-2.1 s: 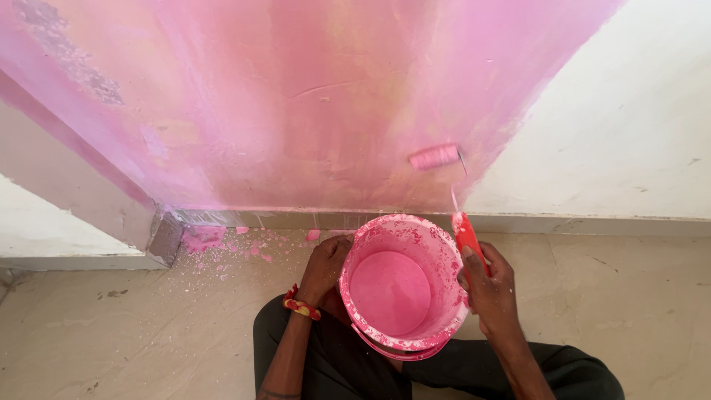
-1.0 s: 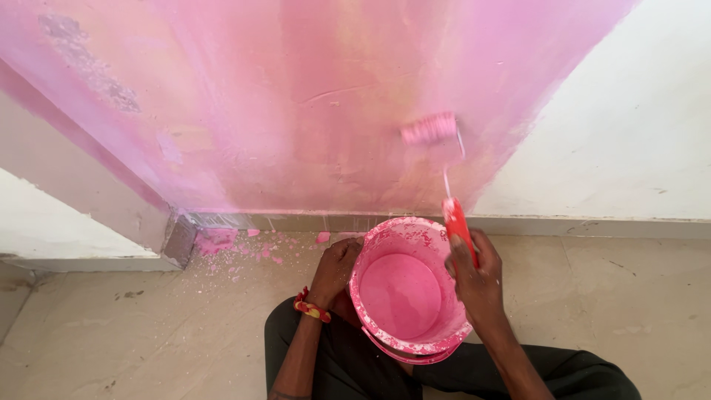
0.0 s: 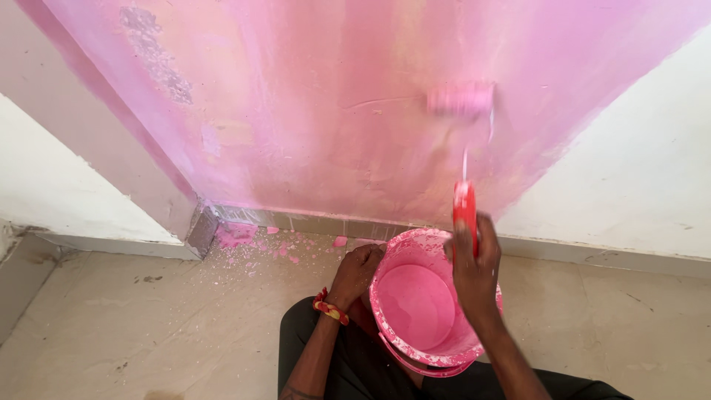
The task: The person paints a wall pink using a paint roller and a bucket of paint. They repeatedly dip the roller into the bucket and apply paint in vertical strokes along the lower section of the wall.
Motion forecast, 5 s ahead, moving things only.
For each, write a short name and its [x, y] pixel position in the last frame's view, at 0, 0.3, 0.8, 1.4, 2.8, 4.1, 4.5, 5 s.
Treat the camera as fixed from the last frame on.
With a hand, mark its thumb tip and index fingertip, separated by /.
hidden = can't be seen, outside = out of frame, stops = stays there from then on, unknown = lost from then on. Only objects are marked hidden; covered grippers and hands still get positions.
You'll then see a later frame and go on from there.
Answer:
small paint roller with red handle: [464, 178] [460, 209] [450, 149] [495, 130] [441, 202] [460, 91] [426, 175] [455, 79]
left hand: [379, 250]/[380, 258] [377, 246]/[380, 254] [373, 247]/[379, 260] [376, 251]/[377, 261] [448, 230]/[447, 227] [455, 129]/[463, 143] [431, 198]/[439, 207] [449, 117]/[456, 128]
right hand: [459, 220]/[454, 218] [460, 250]/[453, 248] [448, 203]/[439, 200] [485, 194]/[457, 193] [471, 270]/[445, 245] [509, 304]/[502, 293] [508, 307]/[498, 296] [505, 307]/[497, 297]

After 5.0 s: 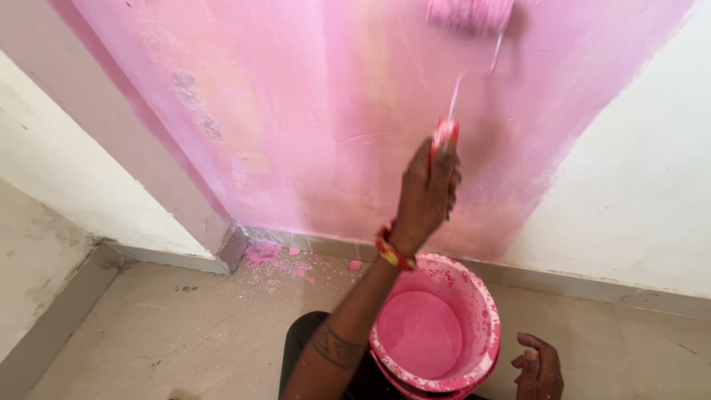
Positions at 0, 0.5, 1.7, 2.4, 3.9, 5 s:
small paint roller with red handle: [450, 116] [437, 181] [463, 101] [451, 146] [444, 245] [443, 224]
left hand: [445, 150]/[455, 160] [435, 201]/[445, 226] [454, 132]/[469, 133] [445, 170]/[454, 198] [444, 259]/[448, 283] [443, 239]/[453, 258]
right hand: [531, 347]/[524, 336] [528, 350]/[519, 341] [528, 339]/[517, 333] [525, 349]/[515, 342] [523, 354]/[514, 348] [524, 354]/[515, 349]

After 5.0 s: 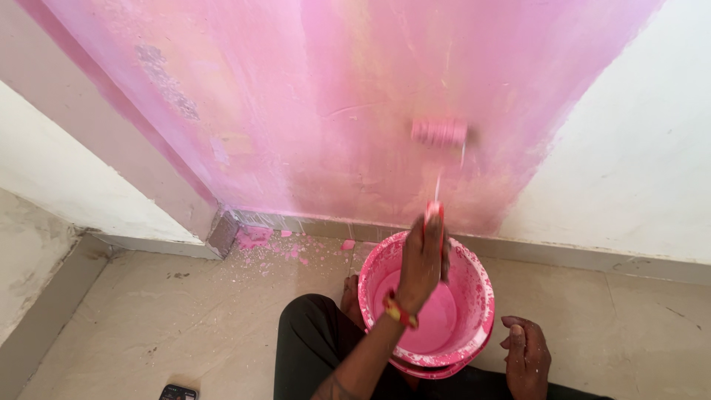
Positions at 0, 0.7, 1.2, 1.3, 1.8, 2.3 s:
small paint roller with red handle: [435, 199] [422, 218] [433, 131] [427, 161] [424, 164] [416, 204]
left hand: [435, 214]/[446, 233] [419, 232]/[431, 255] [428, 152]/[441, 178] [426, 179]/[438, 201] [422, 184]/[433, 207] [413, 217]/[425, 238]

